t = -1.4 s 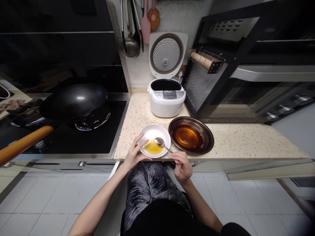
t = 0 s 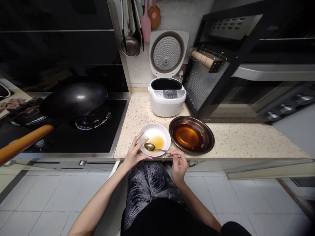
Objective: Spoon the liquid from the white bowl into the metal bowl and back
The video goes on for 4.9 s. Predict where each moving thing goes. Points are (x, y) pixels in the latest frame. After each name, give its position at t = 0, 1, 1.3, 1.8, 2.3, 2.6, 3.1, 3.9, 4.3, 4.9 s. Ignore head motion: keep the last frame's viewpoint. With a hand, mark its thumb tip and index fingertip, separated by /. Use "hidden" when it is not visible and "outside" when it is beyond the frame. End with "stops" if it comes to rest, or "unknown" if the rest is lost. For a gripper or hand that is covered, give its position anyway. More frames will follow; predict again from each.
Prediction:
metal spoon: (160, 150) (169, 146) (177, 141) (187, 138) (183, 139) (183, 139) (170, 146) (165, 148) stops
right hand: (175, 154)/(171, 155) (185, 151)/(180, 151) (195, 149)/(191, 148) (203, 147)/(199, 145) (187, 154)/(181, 151) (186, 154)/(181, 150) (184, 157)/(180, 156) (178, 154)/(173, 154) stops

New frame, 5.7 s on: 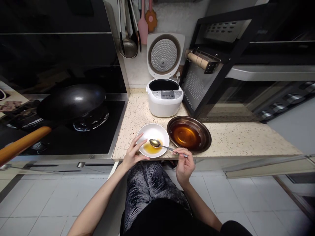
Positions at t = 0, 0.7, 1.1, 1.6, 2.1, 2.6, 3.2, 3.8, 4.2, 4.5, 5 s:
white bowl: (153, 140) (153, 140) (153, 140) (153, 140) (152, 139) (151, 139) (150, 138) (149, 137) (145, 134) stops
metal spoon: (165, 147) (180, 138) (184, 137) (179, 138) (180, 137) (180, 137) (180, 137) (180, 139) (171, 144) (170, 145) (171, 141)
right hand: (182, 153)/(177, 154) (198, 146)/(194, 145) (196, 146)/(193, 145) (183, 152)/(178, 149) (182, 151)/(176, 148) (183, 151)/(178, 149) (183, 152)/(178, 148) (185, 153)/(181, 149) (183, 160)/(179, 157) (179, 155)/(175, 154) (179, 151)/(175, 149)

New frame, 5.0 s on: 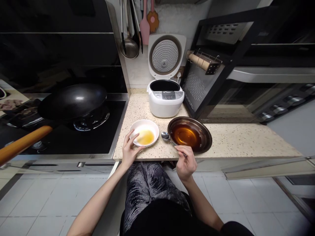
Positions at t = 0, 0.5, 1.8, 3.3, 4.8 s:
white bowl: (145, 133) (147, 135) (153, 140) stops
metal spoon: (172, 142) (181, 137) (165, 151) (169, 145) (187, 139)
left hand: (144, 145)/(139, 134) (146, 149)/(142, 135) (150, 158)/(147, 142) (150, 153)/(146, 138) (151, 155)/(147, 139)
right hand: (180, 151)/(176, 150) (190, 149)/(187, 147) (177, 155)/(173, 156) (184, 150)/(181, 149) (189, 153)/(181, 149)

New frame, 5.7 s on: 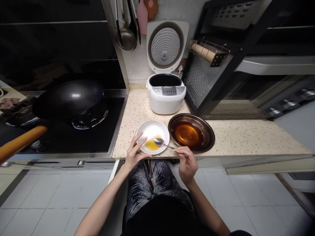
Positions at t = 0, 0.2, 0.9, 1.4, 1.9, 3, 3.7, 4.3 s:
metal spoon: (167, 146) (167, 147) (166, 149) (165, 149) (165, 151) (161, 150) (169, 143) (182, 137)
right hand: (180, 153)/(176, 153) (180, 152)/(176, 152) (179, 154)/(175, 155) (178, 157)/(174, 158) (177, 158)/(173, 158) (172, 154)/(168, 155) (183, 150)/(178, 153) (199, 147)/(193, 148)

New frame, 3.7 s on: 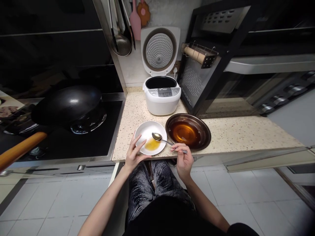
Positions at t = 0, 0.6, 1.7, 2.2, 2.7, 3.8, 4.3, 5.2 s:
metal spoon: (167, 142) (179, 137) (181, 137) (164, 146) (164, 149) (163, 149) (173, 142) (182, 138)
right hand: (180, 149)/(176, 152) (195, 144)/(190, 146) (185, 152)/(179, 151) (174, 157)/(169, 157) (175, 154)/(171, 157) (176, 154)/(172, 156) (189, 149)/(185, 152) (189, 152)/(184, 151)

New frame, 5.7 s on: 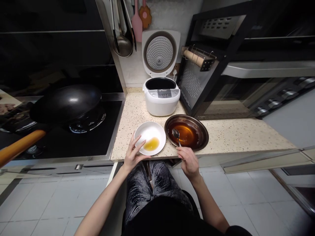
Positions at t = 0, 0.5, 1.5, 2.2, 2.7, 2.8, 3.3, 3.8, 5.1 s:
metal spoon: (178, 139) (165, 148) (161, 151) (161, 148) (176, 141) (180, 139) (184, 139) (180, 138) (163, 149)
right hand: (180, 155)/(174, 153) (175, 161)/(169, 159) (173, 154)/(168, 157) (174, 152)/(170, 154) (193, 148)/(188, 150) (197, 147)/(192, 148) (193, 149)/(188, 149) (181, 155)/(175, 154) (172, 158)/(167, 159)

